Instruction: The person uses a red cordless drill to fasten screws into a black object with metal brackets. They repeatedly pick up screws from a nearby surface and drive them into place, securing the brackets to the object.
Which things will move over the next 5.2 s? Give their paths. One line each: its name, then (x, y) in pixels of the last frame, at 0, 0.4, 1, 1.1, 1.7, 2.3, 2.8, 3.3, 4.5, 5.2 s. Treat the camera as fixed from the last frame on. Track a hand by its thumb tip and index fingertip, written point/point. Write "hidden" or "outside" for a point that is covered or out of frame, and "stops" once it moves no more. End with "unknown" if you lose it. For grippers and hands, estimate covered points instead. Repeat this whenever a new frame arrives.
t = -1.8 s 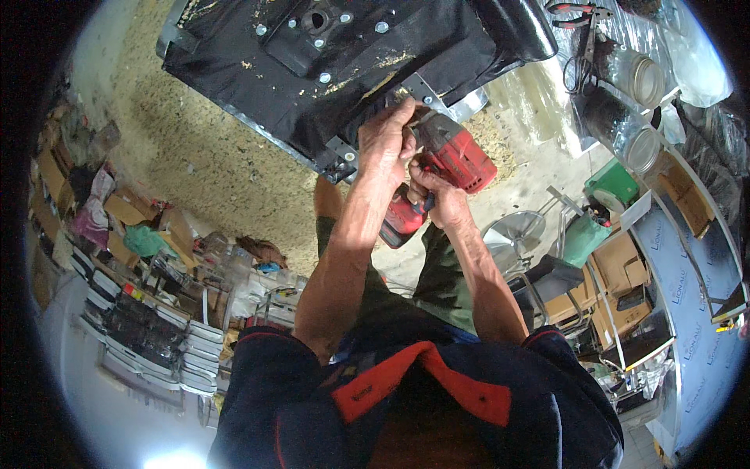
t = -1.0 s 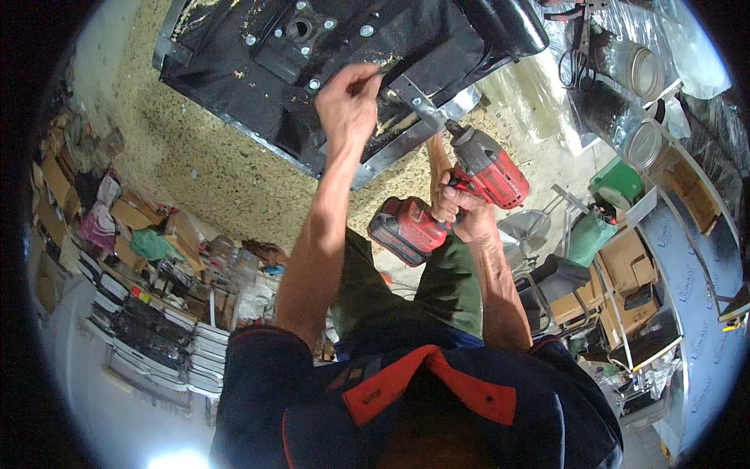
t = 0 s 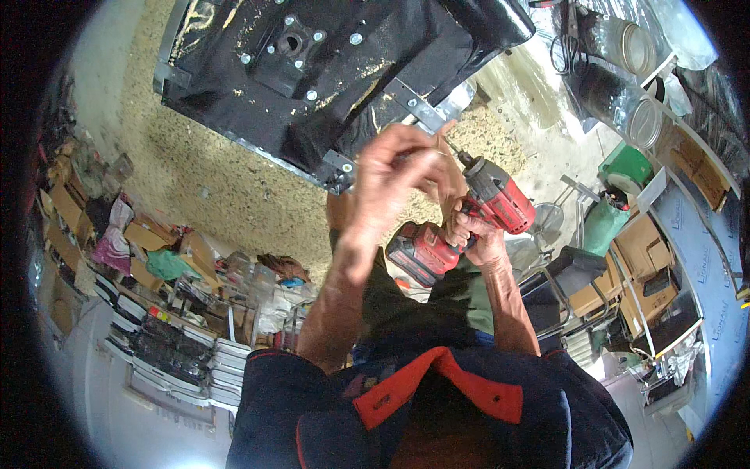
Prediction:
red cordless drill: (486, 209) (469, 213) (467, 210) (470, 208) (459, 171) (438, 162) (427, 163) (428, 154) (434, 149) (429, 137)
small metal screw: hidden (407, 146) (403, 142) (409, 139) (414, 107) hidden hidden hidden hidden hidden
left hand: (437, 158)/(437, 148) (392, 144)/(397, 133) (393, 135)/(394, 123) (399, 130)/(401, 122) (402, 105)/(410, 106) (387, 105)/(403, 107) (438, 134)/(421, 129) (430, 125)/(415, 125) (428, 123)/(408, 117) (403, 102)/(415, 103)
right hand: (461, 216)/(457, 208) (441, 225)/(439, 215) (436, 222)/(437, 213) (438, 227)/(444, 214) (437, 190)/(449, 166) (427, 191)/(437, 162) (424, 172)/(434, 165) (433, 172)/(445, 159) (435, 162)/(446, 146) (438, 152)/(445, 144)

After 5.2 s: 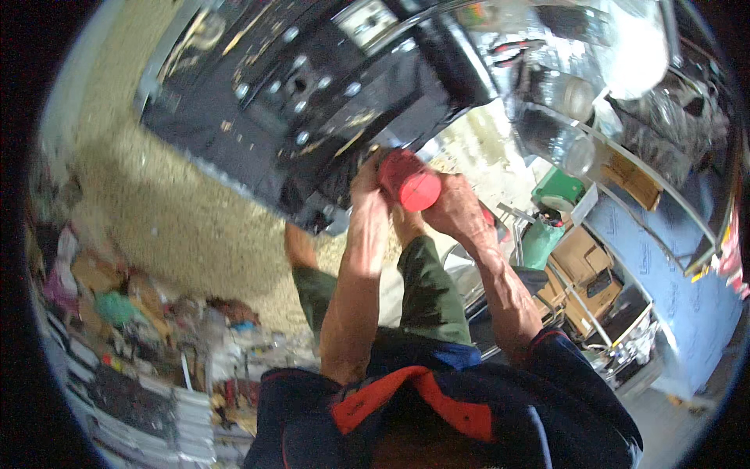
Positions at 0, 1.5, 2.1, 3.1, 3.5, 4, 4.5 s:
red cordless drill: (410, 182) (537, 209) (533, 208) (440, 247) (446, 245) (447, 217) (452, 194)
small metal screw: hidden hidden hidden (367, 215) (371, 205) (399, 160) (405, 148)
left hand: (379, 149)/(390, 150) (456, 5)/(455, 3) (494, 14)/(493, 11) (352, 205)/(360, 201) (360, 195)/(365, 186) (394, 158)/(403, 161) (395, 146)/(403, 144)
right hand: (420, 195)/(423, 187) (525, 211)/(520, 205) (515, 212)/(510, 205) (417, 269)/(416, 254) (424, 268)/(421, 248) (432, 244)/(438, 219) (434, 217)/(442, 194)

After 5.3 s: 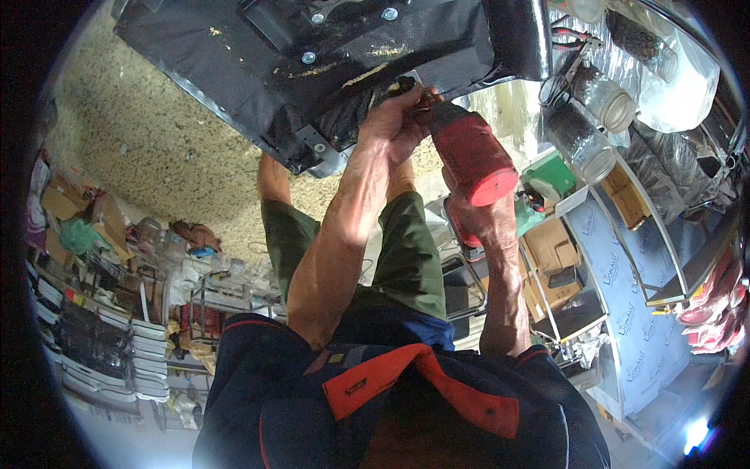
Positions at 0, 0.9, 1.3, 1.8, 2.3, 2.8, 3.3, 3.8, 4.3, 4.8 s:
red cordless drill: (471, 157) (452, 166) (455, 172) (441, 161) (438, 153) (439, 150) (445, 147) (476, 183) (414, 232) (391, 236)
left hand: (416, 88)/(424, 88) (411, 88)/(423, 91) (436, 146)/(430, 130) (478, 192)/(433, 121) (471, 180)/(429, 114) (475, 175)/(427, 111) (415, 115)/(414, 113) (422, 130)/(433, 128) (305, 188)/(310, 195) (293, 189)/(297, 176)
right hand: (447, 180)/(459, 151) (431, 188)/(448, 155) (425, 181)/(444, 149) (423, 183)/(436, 156) (424, 175)/(437, 148) (426, 173)/(439, 142) (431, 167)/(446, 129) (462, 204)/(468, 169) (402, 257)/(411, 224) (389, 263)/(386, 243)

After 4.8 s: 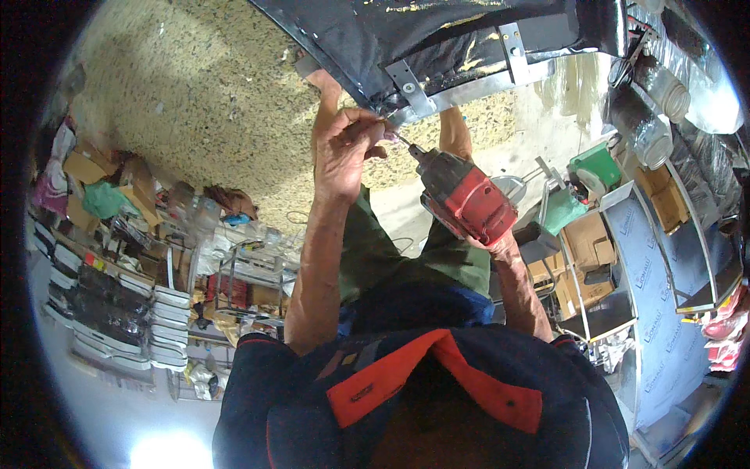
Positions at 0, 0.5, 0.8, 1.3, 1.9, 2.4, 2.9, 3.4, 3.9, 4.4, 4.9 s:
red cordless drill: (464, 199) (440, 196) (433, 195) (424, 188) (409, 177) (430, 173) (448, 163) (427, 170) (421, 170) (428, 175) (434, 177)
small metal screw: (390, 130) (379, 123) (386, 119) (403, 110) (401, 101) (414, 95) stops
left hand: (379, 126)/(383, 113) (372, 107)/(380, 107) (377, 100)/(387, 102) (399, 96)/(410, 105) (396, 88)/(405, 97) (409, 85)/(415, 93) (410, 85)/(416, 88) (410, 84)/(416, 90) (407, 80)/(419, 91) (404, 80)/(417, 92) (461, 174)/(441, 136)
right hand: (460, 229)/(459, 206) (433, 215)/(435, 192) (416, 213)/(423, 189) (404, 203)/(422, 171) (388, 190)/(410, 160) (400, 188)/(426, 151) (416, 178)/(439, 147) (406, 185)/(429, 148) (397, 185)/(420, 155) (402, 184)/(425, 158) (398, 180)/(418, 160)

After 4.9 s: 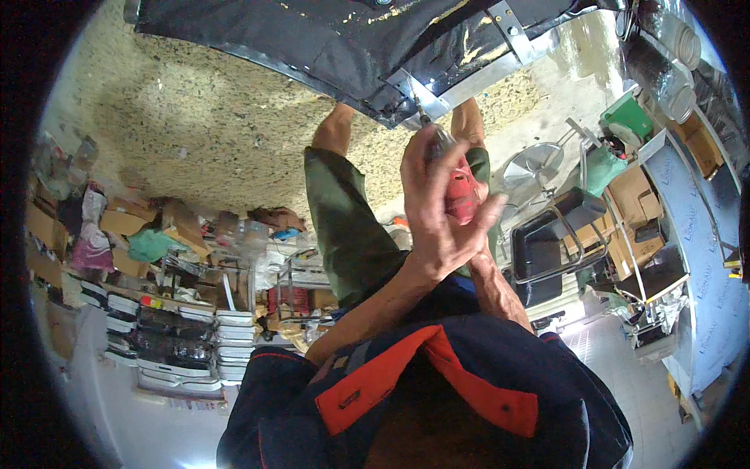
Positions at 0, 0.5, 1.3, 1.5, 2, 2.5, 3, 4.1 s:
red cordless drill: (458, 182) (448, 178) (447, 168) (445, 167) (439, 161) (442, 156) (438, 153) (436, 143)
left hand: (482, 179)/(454, 146) (466, 183)/(466, 156) (464, 168)/(462, 143) (462, 166)/(460, 141) (454, 158)/(453, 132) (457, 154)/(454, 128) (451, 151)/(449, 127) (453, 142)/(447, 118)
right hand: (426, 188)/(442, 163) (426, 190)/(434, 179) (420, 185)/(429, 176) (421, 186)/(431, 173) (423, 178)/(432, 165) (421, 173)/(430, 161) (424, 171)/(431, 155) (428, 165)/(435, 144)

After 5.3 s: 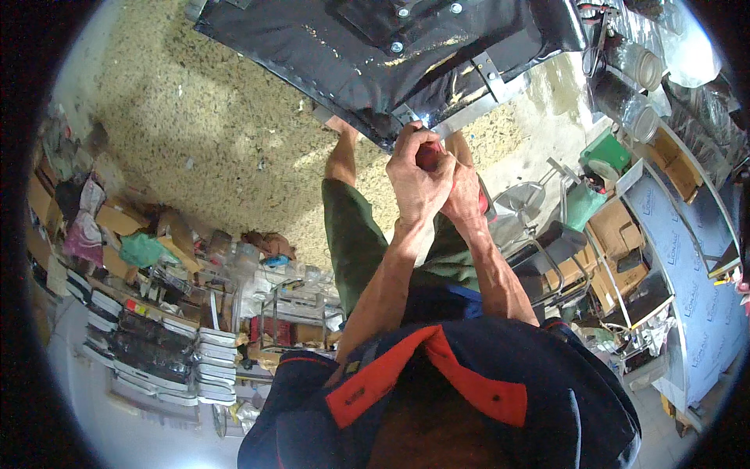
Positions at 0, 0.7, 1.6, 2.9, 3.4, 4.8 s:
red cordless drill: (430, 156) (445, 180) (555, 192) (503, 203) (481, 208) (446, 157)
small metal screw: hidden hidden hidden (430, 155) (400, 161) hidden
left hand: (441, 151)/(434, 137) (416, 107)/(420, 121) outside (422, 153)/(424, 149) (390, 150)/(393, 149) (406, 115)/(412, 114)
right hand: (426, 177)/(433, 155) (442, 189)/(447, 169) (546, 203)/(542, 195) (495, 234)/(493, 208) (461, 226)/(463, 200) (436, 175)/(441, 164)

